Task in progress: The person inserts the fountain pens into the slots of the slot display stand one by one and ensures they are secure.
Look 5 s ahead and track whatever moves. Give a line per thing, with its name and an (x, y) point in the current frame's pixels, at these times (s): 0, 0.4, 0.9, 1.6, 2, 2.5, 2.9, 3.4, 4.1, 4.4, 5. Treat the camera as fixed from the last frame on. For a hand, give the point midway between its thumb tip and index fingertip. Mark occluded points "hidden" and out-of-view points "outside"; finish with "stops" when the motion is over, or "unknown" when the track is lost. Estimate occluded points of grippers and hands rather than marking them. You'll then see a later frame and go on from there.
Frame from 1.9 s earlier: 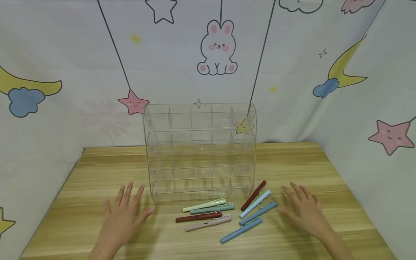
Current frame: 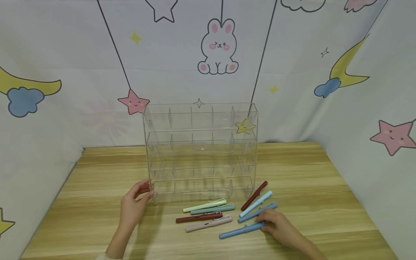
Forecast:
blue fountain pen: (242, 230) (245, 229) (236, 199) (193, 189) (184, 188) (173, 191) stops
right hand: (253, 224) (257, 222) (249, 197) (205, 186) (194, 187) (181, 190) (180, 187) (181, 189) (202, 189) (222, 197) (266, 205)

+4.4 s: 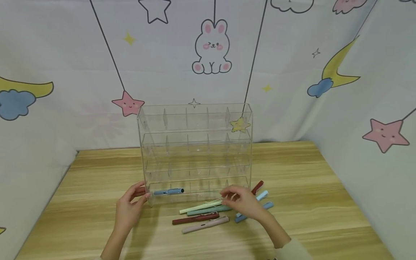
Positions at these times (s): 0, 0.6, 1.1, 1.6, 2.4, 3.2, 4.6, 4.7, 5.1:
blue fountain pen: (254, 212) (254, 212) (255, 213) (255, 214) (242, 197) (202, 189) (189, 190) stops
right hand: (218, 197) (262, 205) (262, 207) (264, 210) (253, 198) (209, 189) (197, 188) (197, 188) (201, 188)

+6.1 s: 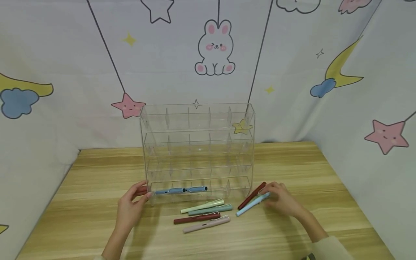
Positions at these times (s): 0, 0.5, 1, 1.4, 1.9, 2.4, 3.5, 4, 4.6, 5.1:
pale blue fountain pen: (253, 204) (253, 204) (255, 205) (257, 207) (247, 192) (223, 186) (214, 188) stops
right hand: (258, 199) (256, 198) (259, 201) (262, 204) (254, 194) (229, 188) (213, 187) (221, 188) (221, 188) (233, 187)

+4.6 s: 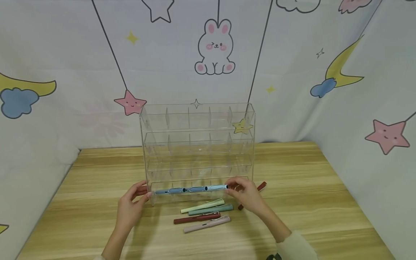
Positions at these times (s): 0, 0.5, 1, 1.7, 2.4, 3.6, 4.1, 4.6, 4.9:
dark red fountain pen: (259, 189) (259, 189) (259, 189) (255, 202) (257, 205) (238, 187) (234, 186) stops
right hand: (221, 188) (233, 187) (257, 186) (256, 195) (260, 202) (240, 186) (235, 185) (239, 185) (240, 185)

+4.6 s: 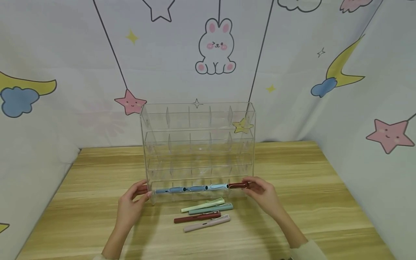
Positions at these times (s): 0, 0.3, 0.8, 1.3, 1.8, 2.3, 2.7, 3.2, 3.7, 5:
pale pink fountain pen: (207, 223) (207, 223) (207, 223) (207, 223) (207, 223) (207, 224) (207, 224) (209, 226) (216, 226) (258, 183)
right hand: (239, 184) (241, 185) (241, 185) (233, 206) (222, 215) (220, 217) (220, 218) (222, 221) (230, 217) (261, 182)

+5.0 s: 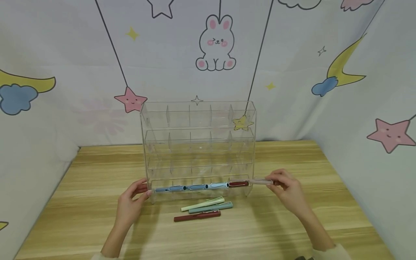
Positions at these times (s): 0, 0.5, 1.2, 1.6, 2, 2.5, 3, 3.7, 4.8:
right hand: (261, 181) (254, 182) (258, 180) (257, 182) (258, 185) (234, 205) (211, 212) (209, 219) (211, 217)

